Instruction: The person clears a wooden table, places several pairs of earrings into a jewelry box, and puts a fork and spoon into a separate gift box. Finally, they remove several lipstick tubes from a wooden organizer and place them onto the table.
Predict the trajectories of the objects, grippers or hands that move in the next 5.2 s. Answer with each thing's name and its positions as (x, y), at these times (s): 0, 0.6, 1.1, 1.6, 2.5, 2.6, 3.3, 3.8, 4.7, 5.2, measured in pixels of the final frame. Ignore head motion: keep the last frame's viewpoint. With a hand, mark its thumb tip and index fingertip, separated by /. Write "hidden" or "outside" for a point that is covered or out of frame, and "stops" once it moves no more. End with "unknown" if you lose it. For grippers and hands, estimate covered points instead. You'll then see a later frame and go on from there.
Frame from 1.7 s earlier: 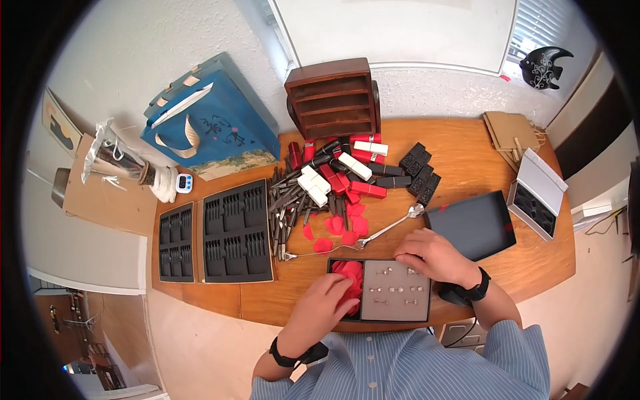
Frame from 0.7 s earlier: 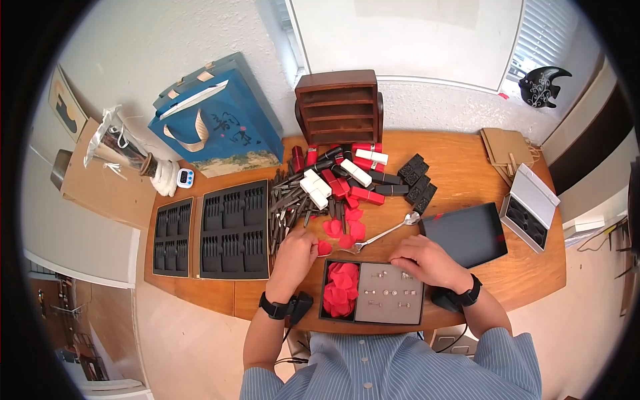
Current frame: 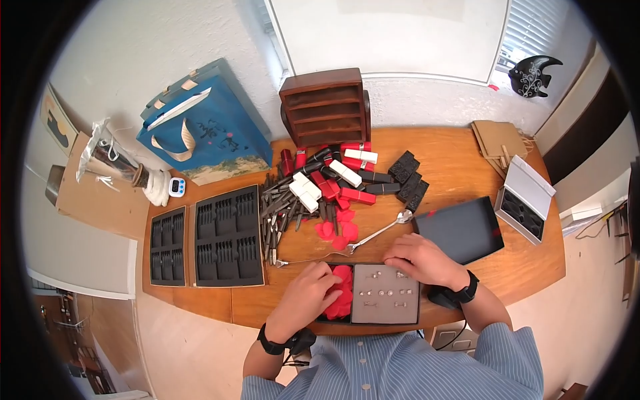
bunch of red fabric petals: (326, 231) (327, 229) (333, 224) (340, 220) (315, 237) (321, 259) (337, 276) (338, 278) hidden hidden
small bunch of red fabric petals: (348, 232) (348, 232) (348, 232) (348, 232) (348, 232) (348, 232) (348, 232) (353, 233) (337, 242) (339, 275)
left hand: (337, 293)/(336, 286) (327, 238)/(325, 217) (338, 232)/(333, 208) (343, 231)/(337, 207) (320, 245)/(316, 237) (322, 264)/(319, 255) (331, 297)/(336, 282) (339, 248)/(352, 232) (331, 246)/(335, 238) (322, 277)/(329, 262)

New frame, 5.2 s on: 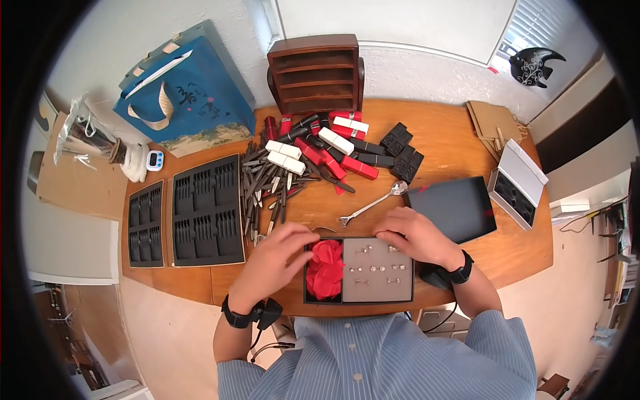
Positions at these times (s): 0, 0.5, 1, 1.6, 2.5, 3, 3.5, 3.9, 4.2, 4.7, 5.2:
red fabric petal: hidden hidden (331, 180) (333, 174) (352, 198) (355, 264) (320, 261) hidden hidden hidden hidden
red fabric petal: hidden hidden hidden hidden (295, 204) (299, 205) (286, 201) (266, 188) (316, 252) hidden hidden
left hand: (308, 253)/(316, 237) (279, 196)/(275, 188) (285, 203)/(280, 193) (282, 204)/(276, 193) (292, 205)/(285, 199) (294, 207)/(292, 203) (279, 202)/(275, 200) (261, 193)/(256, 193) (302, 256)/(300, 253) (332, 293)/(332, 265) (342, 303)/(338, 271)
right hand: (381, 238)/(379, 234) (360, 233)/(342, 219) (353, 192)/(335, 170) (342, 175)/(337, 169) (358, 200)/(357, 193) (364, 267)/(362, 258) (327, 288)/(316, 269) (332, 289)/(322, 271) (406, 249)/(408, 238) (362, 284)/(367, 263) (436, 244)/(444, 231)

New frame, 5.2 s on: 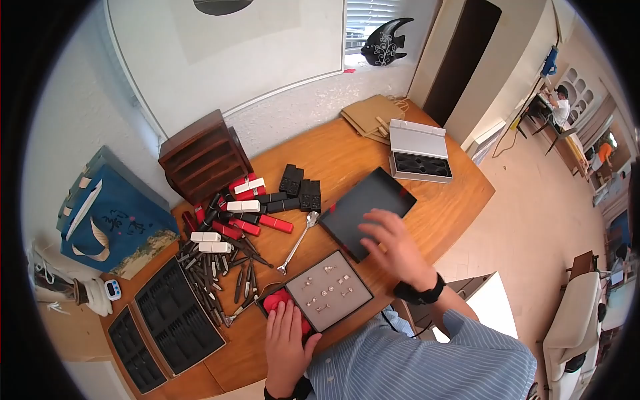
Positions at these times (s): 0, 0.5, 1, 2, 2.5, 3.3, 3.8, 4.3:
black jewelry box base with gray earring insert: (317, 297) (317, 297) (317, 297) (315, 298) (316, 299) (315, 304) (312, 317) (309, 330)
black box lid with red ribbon: (366, 208) (365, 214) (371, 213) (381, 210) (381, 209) (372, 219) (308, 311) (320, 290)
left hand: (319, 335)/(298, 312) (298, 331)/(292, 315) (296, 325)/(260, 296) (287, 320)/(262, 300) (288, 321)/(263, 302) (241, 284)/(237, 273) (223, 281)/(248, 272) (247, 296)/(259, 272)
right hand: (363, 245)/(363, 231) (379, 247)/(378, 236) (386, 234)/(386, 227) (372, 174)/(376, 173) (381, 233)/(377, 184) (382, 254)/(363, 193) (336, 331)/(285, 298) (346, 315)/(304, 267)

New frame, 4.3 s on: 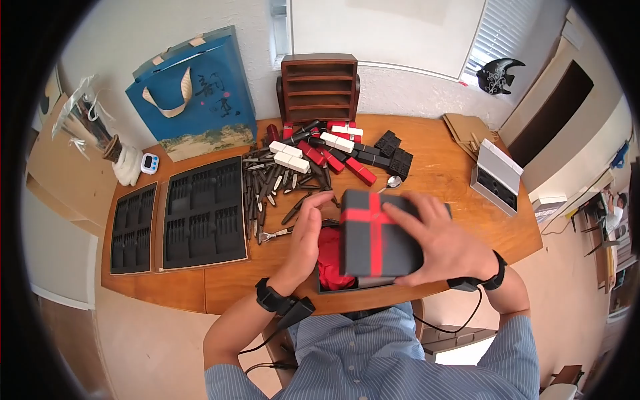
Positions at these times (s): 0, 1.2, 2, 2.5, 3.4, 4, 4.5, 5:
black box lid with red ribbon: (394, 234) (374, 259) (410, 252) (413, 243) (437, 124) (414, 120) stops
silver hinged cutlery gift box: (496, 180) (496, 180) (496, 180) (496, 180) (496, 180) (496, 180) (497, 179) (448, 213)
left hand: (316, 209)/(334, 198) (342, 238)/(340, 226) (380, 314)/(367, 231) (383, 300)/(368, 229) (367, 267)/(367, 237) (367, 266)/(365, 238) (360, 260)/(361, 240) (333, 228)/(336, 212)
right hand: (402, 275)/(391, 203) (380, 296)/(365, 234) (442, 248)/(454, 236) (453, 224)/(442, 225) (461, 119)/(457, 128) (434, 121)/(448, 123) (478, 204)/(482, 189) (443, 253)/(440, 241)

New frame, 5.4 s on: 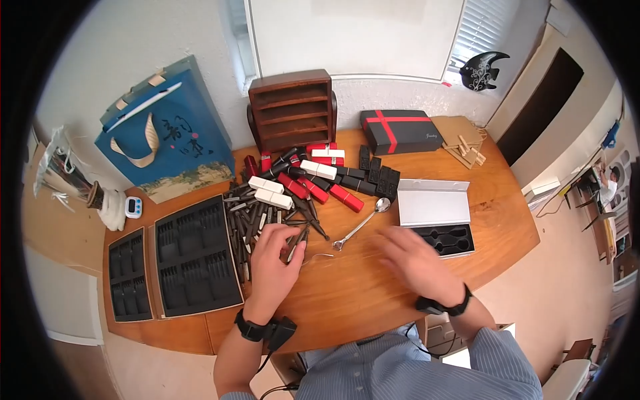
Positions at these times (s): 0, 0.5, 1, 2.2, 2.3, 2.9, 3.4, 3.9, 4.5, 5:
silver hinged cutlery gift box: (436, 220) (436, 220) (436, 220) (436, 220) (436, 220) (436, 220) (430, 224) (389, 240) stops
silver spoon: (361, 224) (362, 250) (389, 280) (450, 240) (451, 240) (448, 243) (408, 261) stops
silver fork: (311, 257) (311, 257) (311, 257) (311, 257) (311, 257) (311, 257) (311, 257) (306, 259) (382, 281) (412, 251)
left hand: (301, 243)/(296, 231) (307, 247)/(305, 237) (353, 290)/(351, 272) (349, 288)/(351, 278) (348, 289)/(351, 280) (347, 285)/(350, 277) (286, 292)/(277, 279) (284, 278)/(281, 275) (347, 293)/(348, 292) (334, 268)/(332, 261)
right hand: (386, 263)/(377, 241) (355, 282)/(345, 264) (353, 293)/(350, 284) (441, 256)/(428, 243) (439, 256)/(427, 242) (442, 262)/(451, 248) (401, 276)/(400, 260) (359, 294)/(359, 283) (392, 279)/(391, 262) (441, 241)/(439, 242)

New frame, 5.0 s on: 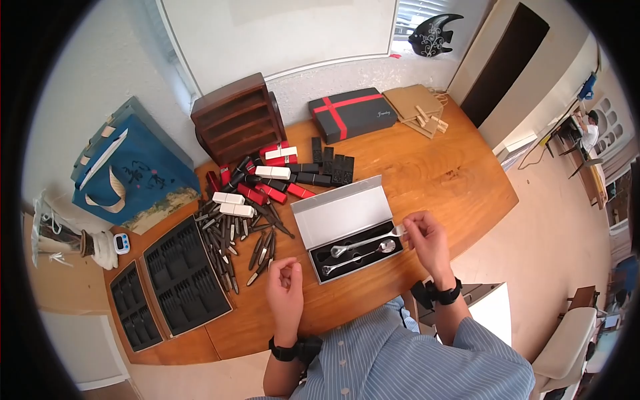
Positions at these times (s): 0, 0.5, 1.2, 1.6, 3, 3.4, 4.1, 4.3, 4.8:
silver hinged cutlery gift box: (347, 231) (347, 231) (343, 230) (342, 232) (362, 253) (352, 262) (372, 109) (357, 109) (353, 108)
silver fork: (368, 241) (344, 249) (350, 246) (350, 248) hidden hidden hidden hidden hidden
left hand: (299, 266)/(297, 260) (318, 270)/(314, 254) (322, 269)/(323, 259) (322, 269)/(323, 261) (349, 289)/(338, 253) (347, 284)/(336, 240) (323, 255)/(312, 240) stops
right hand: (403, 222)/(402, 223) (375, 231)/(380, 229) (382, 227)/(392, 217) (385, 235)/(385, 222) (388, 222)/(376, 219) (361, 280)/(346, 233) (382, 127)/(371, 92) (369, 127)/(352, 94) (349, 129)/(349, 97)

